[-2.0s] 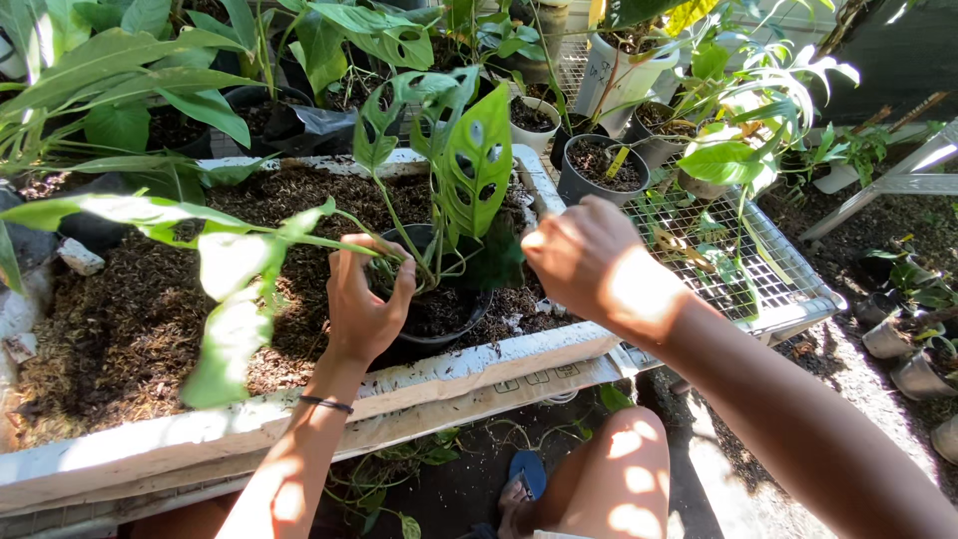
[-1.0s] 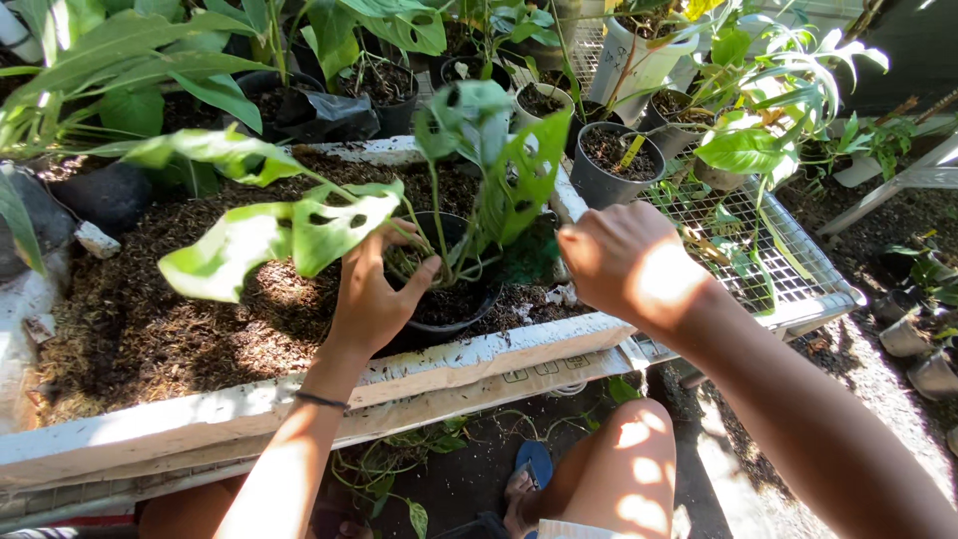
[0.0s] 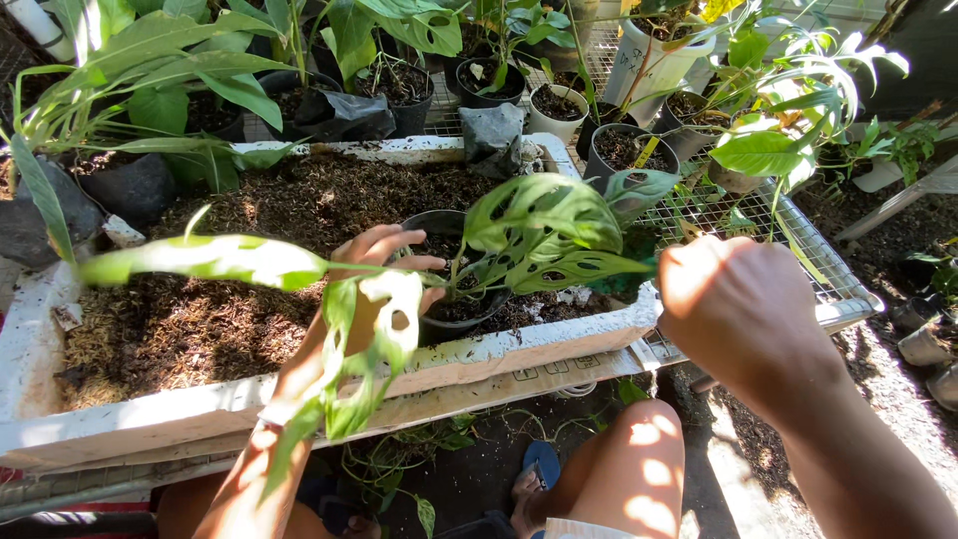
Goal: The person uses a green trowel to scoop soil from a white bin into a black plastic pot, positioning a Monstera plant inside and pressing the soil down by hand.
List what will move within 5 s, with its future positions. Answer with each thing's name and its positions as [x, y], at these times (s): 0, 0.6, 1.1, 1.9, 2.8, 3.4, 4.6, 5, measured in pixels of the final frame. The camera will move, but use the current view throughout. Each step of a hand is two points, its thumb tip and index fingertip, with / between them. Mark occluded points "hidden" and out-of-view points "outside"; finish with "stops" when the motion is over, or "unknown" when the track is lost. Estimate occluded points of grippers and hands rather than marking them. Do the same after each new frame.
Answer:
green trowel: [629, 269] [596, 277] [548, 277] [612, 292] [612, 292] [612, 292] hidden [436, 179]
Monstera plant with holey leaves: [442, 269] [442, 189] [439, 194] [436, 199] [439, 197] [438, 215] [442, 222] [442, 232]
left hand: [393, 277]/[401, 232] [456, 228]/[449, 227] [449, 228]/[441, 221] [447, 224]/[439, 222] [447, 222]/[441, 220] [451, 231]/[432, 232] [443, 267]/[413, 237] [450, 277]/[407, 240]
right hand: [709, 285]/[703, 300] [622, 288]/[638, 321] [606, 297]/[604, 320] [511, 265]/[521, 274] [540, 254]/[539, 249] [484, 311]/[501, 304] [575, 247]/[572, 228] [493, 209]/[493, 195]

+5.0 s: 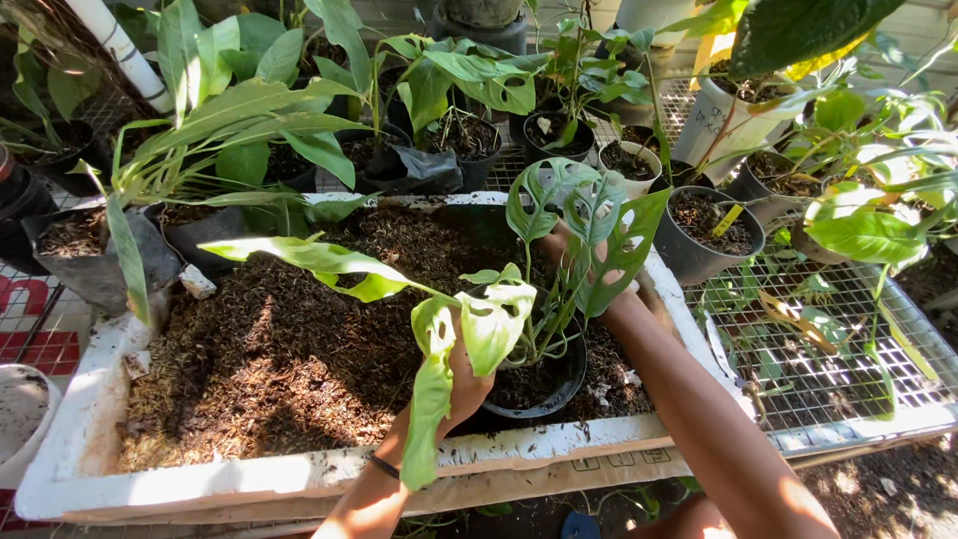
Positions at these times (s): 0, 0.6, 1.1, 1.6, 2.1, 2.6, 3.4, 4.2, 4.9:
green trowel: [501, 232] [518, 266] [530, 248] [540, 256] [534, 248] [505, 270] [543, 252] [554, 288] [552, 277]
left hand: [510, 339]/[470, 298] [515, 326]/[509, 312] [507, 315]/[503, 308] [508, 317]/[499, 317] [513, 322]/[504, 318] [509, 327]/[470, 289] [507, 322]/[503, 314] [505, 322]/[480, 310] [476, 324]/[460, 284]
right hand: [558, 266]/[558, 252] [548, 278]/[543, 265] [574, 249]/[602, 256] [602, 243]/[618, 242] [603, 220]/[593, 226] [578, 253]/[562, 240] [580, 275]/[615, 255] [617, 305]/[645, 300] [639, 296]/[681, 305]

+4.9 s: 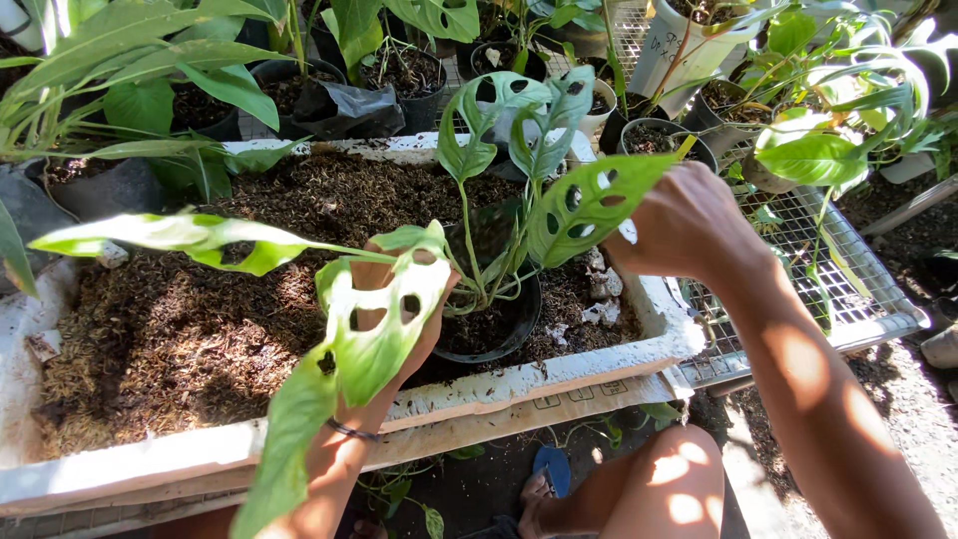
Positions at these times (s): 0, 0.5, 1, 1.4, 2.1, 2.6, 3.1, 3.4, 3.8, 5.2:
green trowel: [512, 222] [574, 293] [544, 309] [548, 307] [533, 285] [550, 283] [576, 333] [557, 336] [554, 347] [572, 314]
Monstera plant with holey leaves: [457, 240] [449, 237] [454, 235] [450, 231] [451, 231] [451, 229] [447, 222] [442, 219] [443, 221] [457, 224]
left hand: [428, 276]/[406, 232] [453, 259]/[440, 260] [461, 254]/[436, 246] [456, 257]/[444, 254] [451, 258]/[444, 257] [445, 255]/[436, 254] stops
right hand: [603, 235]/[646, 241] [622, 312]/[619, 303] [577, 336]/[574, 317] [587, 331]/[580, 316] [569, 287]/[568, 290] [595, 291]/[594, 302] [641, 398]/[634, 343] [604, 382]/[605, 346] [608, 414]/[610, 348] [650, 327]/[660, 320]

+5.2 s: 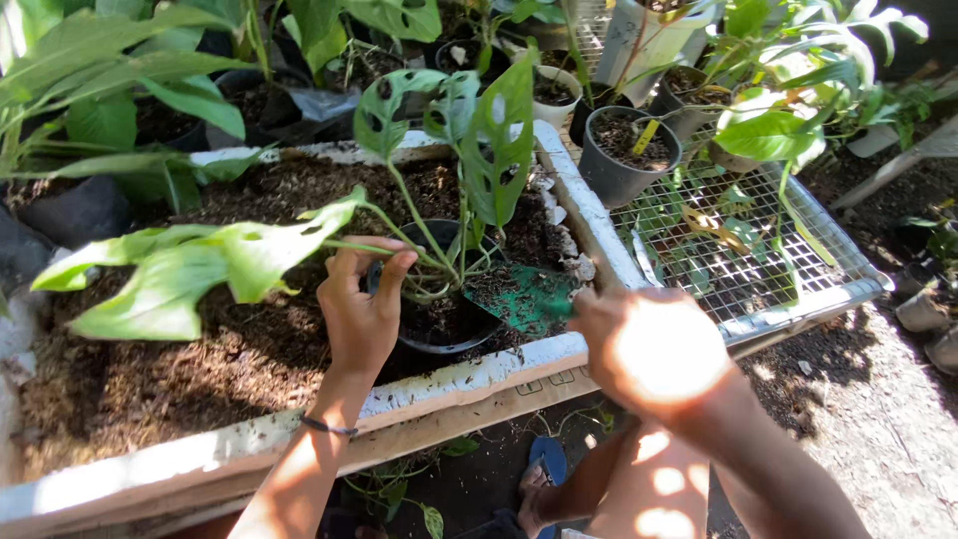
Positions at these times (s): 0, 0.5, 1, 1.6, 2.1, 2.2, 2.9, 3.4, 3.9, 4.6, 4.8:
green trowel: [539, 301] [509, 243] [519, 227] [512, 246] [507, 249] [505, 247] [508, 259] [578, 324] [577, 337] [567, 373] [496, 361]
Monstera plant with holey leaves: [419, 222] [407, 227] [408, 232] [409, 228] [408, 223] [403, 223] [410, 228] [431, 228] [438, 226] [432, 209] [434, 209]
left hand: [408, 252]/[400, 252] [405, 256]/[398, 256] [404, 254]/[400, 255] [403, 253]/[396, 253] [401, 251]/[388, 251] [400, 252]/[386, 251] [403, 256]/[390, 253] [427, 262]/[417, 257] [404, 321]/[406, 278] [415, 296]/[415, 284] [418, 295]/[412, 282]
right hand: [613, 307]/[621, 299] [543, 244]/[531, 229] [551, 229]/[534, 214] [547, 242]/[537, 233] [535, 238]/[537, 241] [532, 237]/[533, 239] [551, 260]/[541, 254] [658, 352]/[648, 331] [643, 380]/[644, 355] [654, 424]/[657, 414] [554, 402]/[537, 387]

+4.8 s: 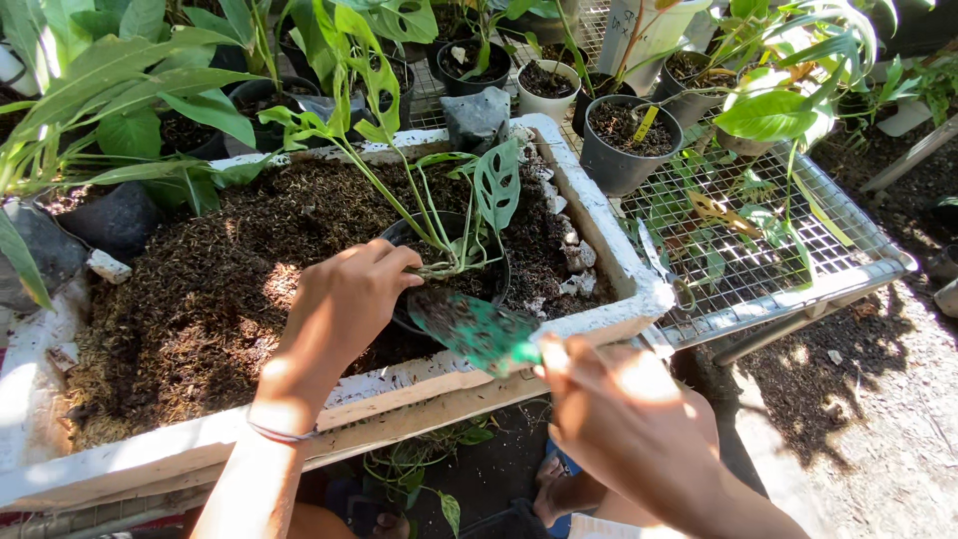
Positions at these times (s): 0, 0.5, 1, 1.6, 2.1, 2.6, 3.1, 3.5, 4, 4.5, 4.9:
green trowel: [491, 337] [462, 322] [486, 330] [569, 341] [566, 346] [590, 298] [566, 263] [583, 278] stops
Monstera plant with holey leaves: [431, 195] [416, 193] [423, 198] [440, 198] [418, 212] [441, 255] [418, 235] [427, 243] [400, 224] [418, 239] [443, 275]
left hand: [418, 277]/[412, 265] [410, 277]/[409, 269] [421, 286]/[416, 272] [460, 268]/[427, 247] [445, 262]/[422, 249] [410, 267]/[392, 274] [445, 266]/[416, 256] [435, 256]/[390, 250] [400, 261]/[391, 234] [408, 302]/[406, 283] [418, 306]/[408, 291]
right hand: [548, 376]/[534, 364] [527, 351]/[509, 341] [556, 359]/[548, 349] [626, 394]/[640, 394] [627, 398]/[630, 377] [639, 362]/[644, 347] [593, 301]/[603, 300] [513, 286]/[517, 279] [445, 271]/[444, 243] [458, 265]/[443, 235] [482, 273]/[459, 240]

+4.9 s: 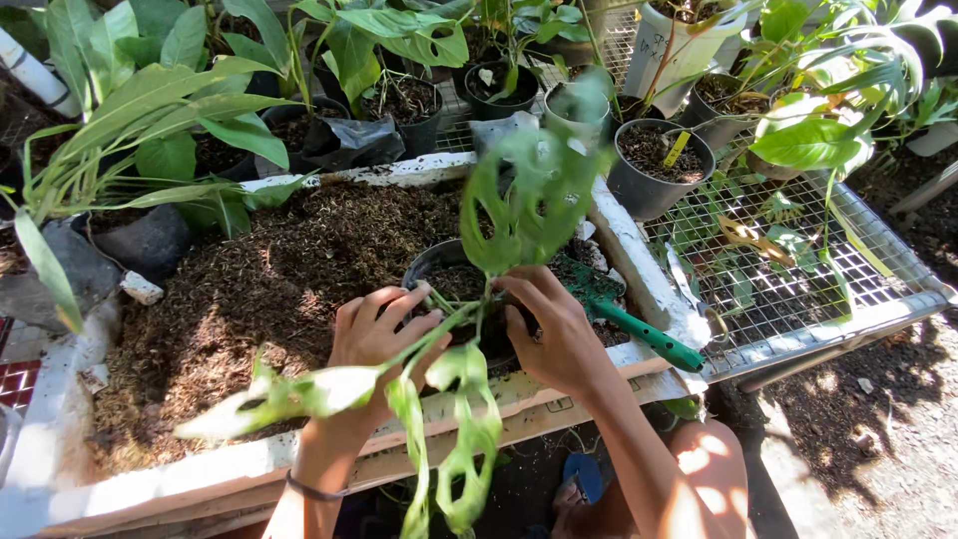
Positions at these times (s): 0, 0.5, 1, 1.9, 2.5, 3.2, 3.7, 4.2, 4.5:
green trowel: [611, 310] [611, 310] [611, 310] [611, 310] [611, 310] [611, 310] [602, 310] [627, 306] [672, 320]
Monstera plant with holey leaves: [472, 307] [493, 322] [474, 294] [464, 267] [459, 250] [466, 250] [467, 247] [461, 237] [466, 233]
left hand: [445, 338]/[435, 321] [444, 369]/[445, 319] [455, 375]/[440, 324] [434, 348]/[409, 328] [458, 317]/[435, 314] [471, 294]/[459, 285] [466, 294]/[451, 290] [481, 286]/[464, 272] [480, 290]/[465, 263]
right hand: [512, 306]/[489, 273] [508, 339]/[499, 276] [515, 298]/[504, 296] [513, 321]/[494, 318] [515, 321]/[489, 308] [499, 329]/[490, 318] [625, 337]/[642, 332] [674, 309]/[686, 297] [753, 325]/[763, 322]

